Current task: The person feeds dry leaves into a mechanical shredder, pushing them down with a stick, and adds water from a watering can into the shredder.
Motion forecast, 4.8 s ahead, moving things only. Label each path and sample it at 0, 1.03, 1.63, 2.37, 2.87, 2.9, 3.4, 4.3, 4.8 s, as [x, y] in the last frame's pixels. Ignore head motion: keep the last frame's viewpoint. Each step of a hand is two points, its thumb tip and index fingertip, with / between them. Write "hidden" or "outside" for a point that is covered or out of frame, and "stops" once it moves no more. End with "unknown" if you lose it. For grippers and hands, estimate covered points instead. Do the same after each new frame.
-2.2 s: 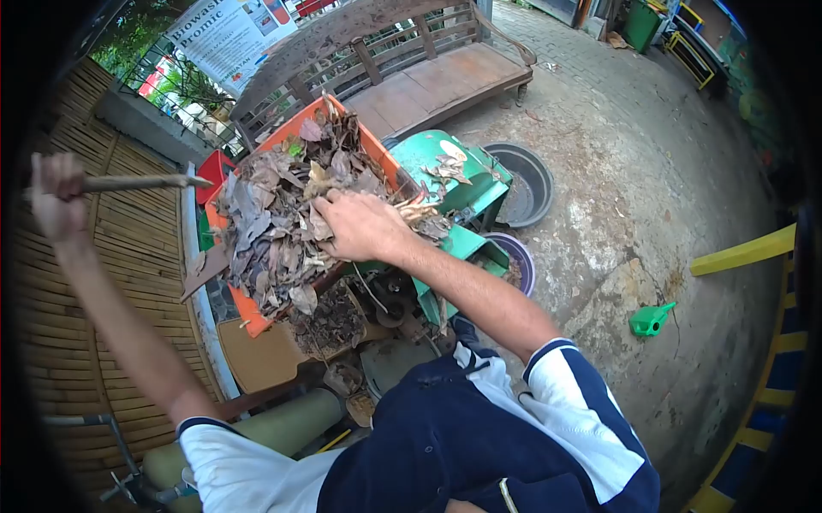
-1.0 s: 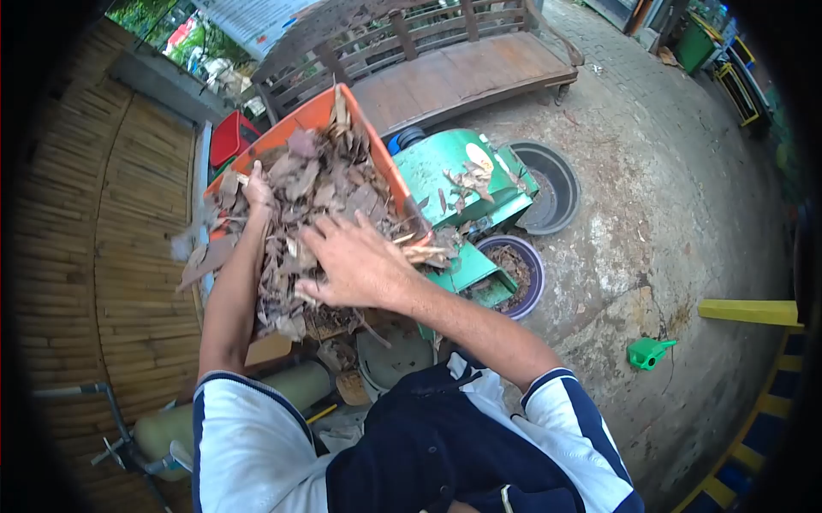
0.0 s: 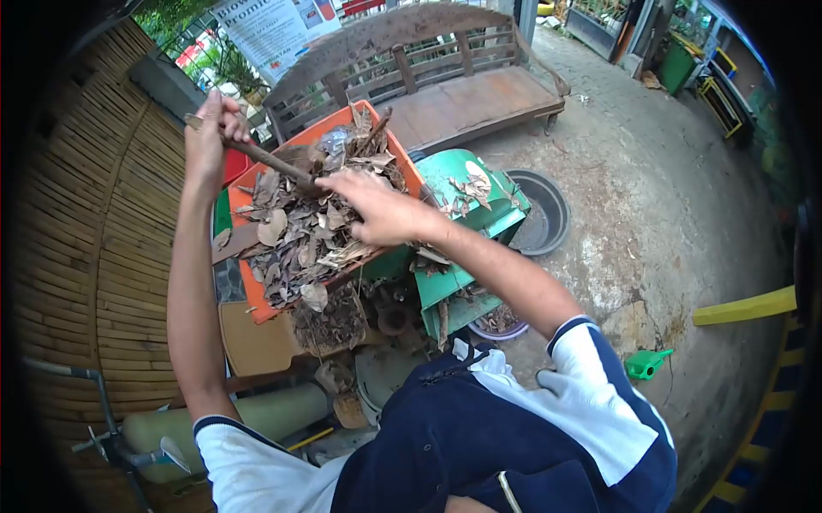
wooden stick: [254, 151] [185, 165] [206, 156] [190, 143] [276, 203] [273, 200] [290, 185] [228, 210] [250, 171]
pile of dry leaves: [315, 212] [293, 223] [212, 241] [178, 221] [302, 219] [297, 218] [312, 215] [264, 240] [291, 219]
left hand: [222, 93]/[244, 108] [252, 273]/[239, 259] [236, 280]/[225, 268] [249, 279]/[236, 268] [244, 284]/[231, 273] [244, 284]/[230, 275] [336, 374]/[346, 357] [242, 275]/[250, 281] [246, 276]/[252, 281]
right hand: [349, 221]/[323, 175] outside/[178, 10] [138, 55]/[178, 64] [134, 81]/[187, 75] [248, 195]/[275, 195] [239, 191]/[269, 190] [252, 164]/[281, 160] [188, 218]/[217, 198] [216, 151]/[241, 145]

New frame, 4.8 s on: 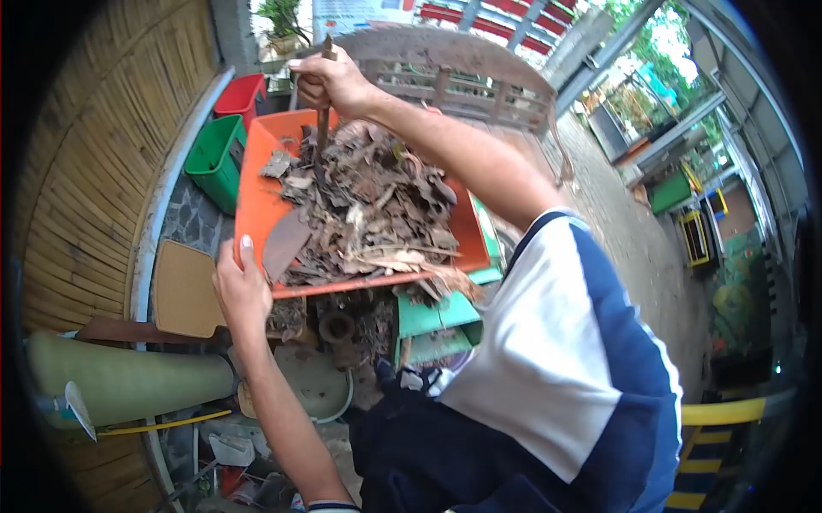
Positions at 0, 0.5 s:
wooden stick: [322, 118] [356, 163]
right hand: [298, 71]/[331, 84] [335, 131]/[345, 142]

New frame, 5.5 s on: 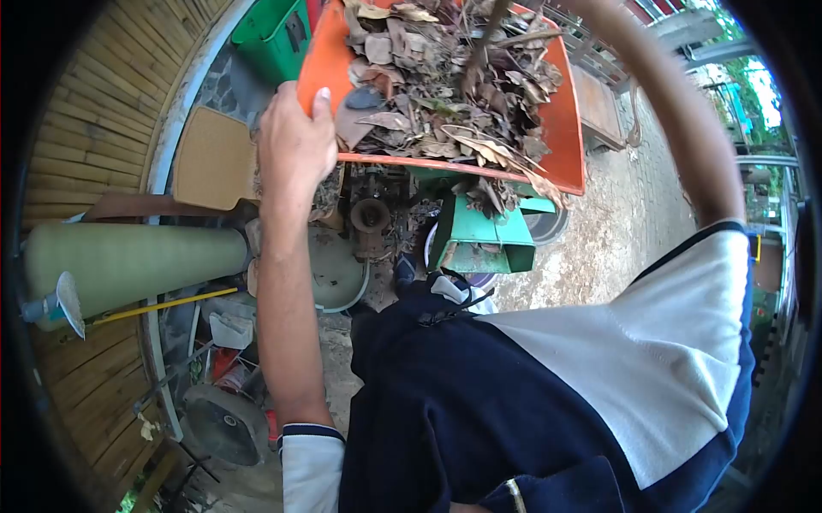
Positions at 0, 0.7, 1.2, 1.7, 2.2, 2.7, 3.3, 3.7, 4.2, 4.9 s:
wooden stick: [491, 28] [473, 48] [474, 77] [405, 20] outside [373, 66] outside outside outside [567, 19]
pile of dry leaves: [447, 83] [447, 87] [431, 86] [430, 88] [426, 88] [449, 86] [530, 119] [555, 108] [574, 100] [530, 107]
left hand: [320, 91]/[305, 93] [322, 93]/[307, 96] [320, 97]/[301, 101] [314, 95]/[295, 101] [315, 94]/[295, 102] [310, 95]/[295, 100] outside outside unknown
right hand: outside outside [475, 6]/[473, 19] outside unknown

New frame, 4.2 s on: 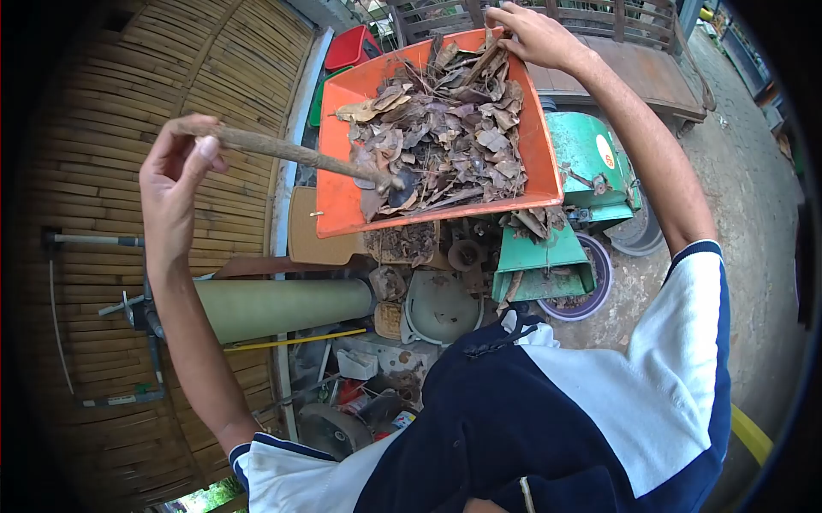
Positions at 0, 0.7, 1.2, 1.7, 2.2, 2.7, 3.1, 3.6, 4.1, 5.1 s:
wooden stick: [289, 151] [456, 39] [456, 89] [439, 64] [425, 60] [397, 84] [356, 71] [364, 54] [449, 94] [437, 73]
pile of dry leaves: [437, 135] [475, 137] [468, 142] [459, 150] [444, 140] [425, 140] [434, 136] [446, 143] [443, 149] [440, 149]
left hand: [209, 137]/[217, 124] outside/[449, 19] [454, 33]/[443, 63] outside [410, 1]/[398, 31] [369, 23]/[368, 45] outside/[310, 15] outside [450, 60]/[439, 83] [433, 12]/[423, 30]
right hand: [495, 35]/[494, 23] [658, 91]/[653, 74] [661, 266]/[657, 261] [522, 143]/[562, 115] [537, 154]/[562, 120] [532, 151]/[559, 113] stops

